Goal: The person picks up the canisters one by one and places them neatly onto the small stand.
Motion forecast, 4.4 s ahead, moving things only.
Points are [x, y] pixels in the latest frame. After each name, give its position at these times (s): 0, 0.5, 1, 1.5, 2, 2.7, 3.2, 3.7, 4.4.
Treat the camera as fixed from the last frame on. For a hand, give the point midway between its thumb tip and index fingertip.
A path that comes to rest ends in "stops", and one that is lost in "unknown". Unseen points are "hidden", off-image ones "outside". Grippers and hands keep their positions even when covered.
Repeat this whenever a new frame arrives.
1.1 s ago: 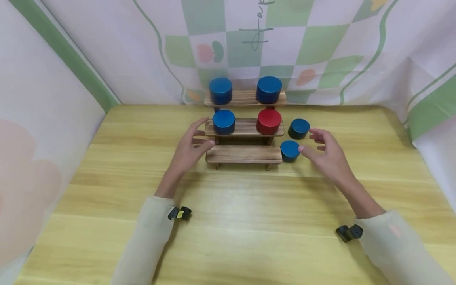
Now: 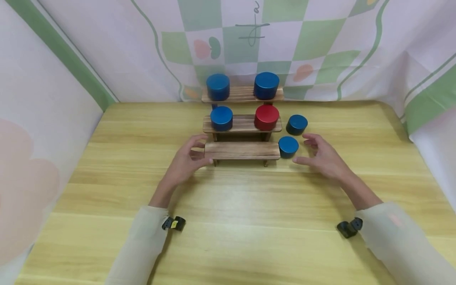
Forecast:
small blue canister: [288, 147] [288, 147] [288, 147] [287, 146] [291, 142] [271, 147] [246, 149] [226, 149] [222, 148]
right hand: [307, 146] [302, 146] [298, 146] [296, 145] [301, 139] [281, 145] [256, 148] [236, 147] [232, 147]

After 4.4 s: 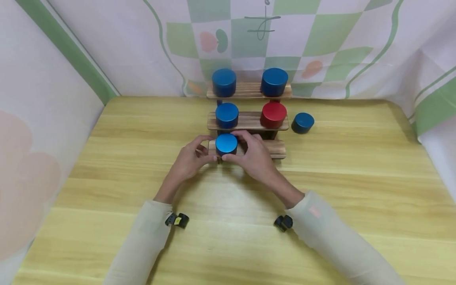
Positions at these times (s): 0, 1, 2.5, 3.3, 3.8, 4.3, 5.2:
small blue canister: [303, 123] [303, 123] [303, 123] [300, 125] [300, 128] [303, 137] [280, 144]
right hand: [237, 145] [281, 140] [326, 124] [308, 122] [308, 124] [311, 133] [289, 143]

